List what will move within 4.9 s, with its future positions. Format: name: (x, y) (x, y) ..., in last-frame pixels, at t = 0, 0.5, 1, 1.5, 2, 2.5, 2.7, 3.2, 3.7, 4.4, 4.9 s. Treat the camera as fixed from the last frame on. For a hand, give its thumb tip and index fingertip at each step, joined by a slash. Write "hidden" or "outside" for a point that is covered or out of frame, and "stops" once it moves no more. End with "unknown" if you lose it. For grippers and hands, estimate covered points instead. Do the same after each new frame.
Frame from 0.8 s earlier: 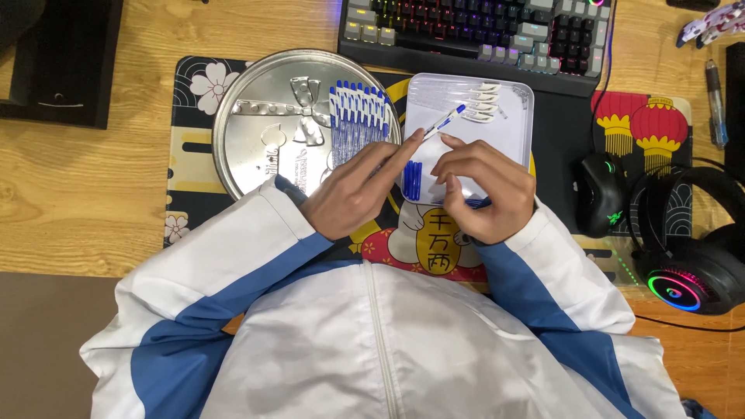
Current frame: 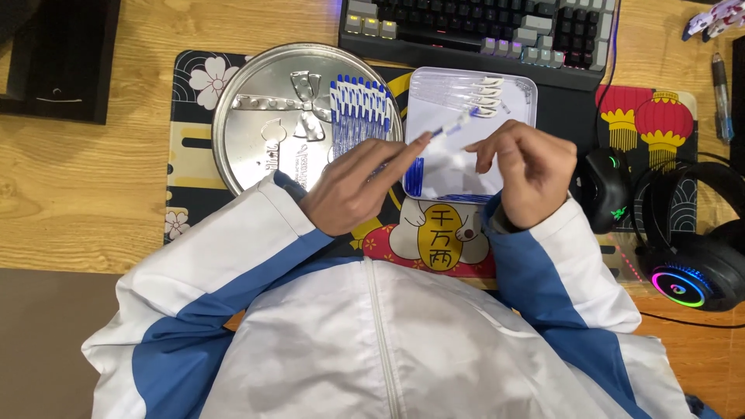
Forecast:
clear pen barrel with white clip: (442, 129) (437, 169) (401, 121) (406, 124) (406, 127) (413, 142) (413, 147) (411, 154) (408, 139) (414, 139) (403, 207)
blue pen plunger: (473, 112) (492, 108) (508, 105) (421, 174) stops
left hand: (396, 162)/(429, 139) (416, 179)/(433, 150) (386, 138)/(390, 118) (393, 140)/(404, 125) (393, 138)/(404, 124) (390, 145)/(410, 132) (387, 144)/(409, 139) (393, 156)/(404, 152) (384, 139)/(401, 133) (391, 148)/(409, 132) (403, 190)/(420, 177)
right hand: (506, 139)/(483, 169) (470, 147)/(476, 194) (535, 107)/(513, 118) (429, 161)/(442, 172) (429, 169)/(433, 168) (436, 169)/(439, 166) (439, 163)/(439, 142) (430, 166)/(430, 155) (456, 154)/(456, 148) (454, 182)/(460, 174) (440, 190)/(436, 182)

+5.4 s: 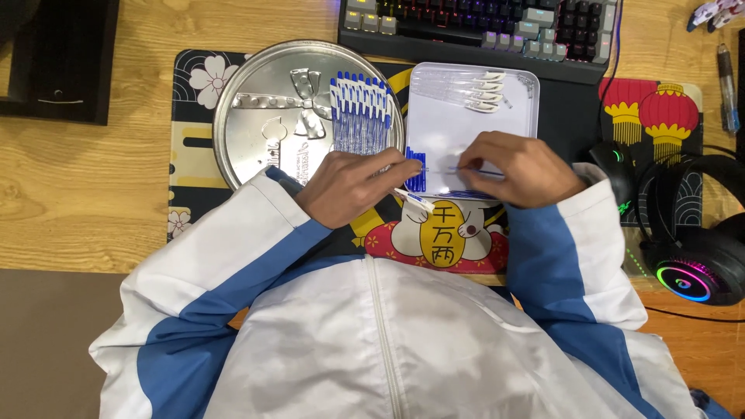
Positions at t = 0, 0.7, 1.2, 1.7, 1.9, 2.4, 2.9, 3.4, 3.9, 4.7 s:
clear pen barrel with white clip: (404, 196) (406, 193) (405, 197) (406, 196) (404, 192) (407, 190) (409, 192) (409, 193) (410, 191) (409, 181)
thin blue ink refill: (461, 172) (472, 189) (476, 188) (481, 188) stops
tiny metal pen spring: hidden hidden hidden hidden hidden (512, 124) (511, 110) (519, 91) (520, 83) hidden
right hand: (464, 174)/(464, 166) (475, 188)/(473, 182) (435, 183)/(422, 167) (439, 175)/(431, 166) (489, 148)/(486, 134) (522, 132)/(527, 128) (511, 111)/(522, 109) (522, 96)/(528, 86) (524, 85)/(535, 82) (490, 120)/(494, 116)

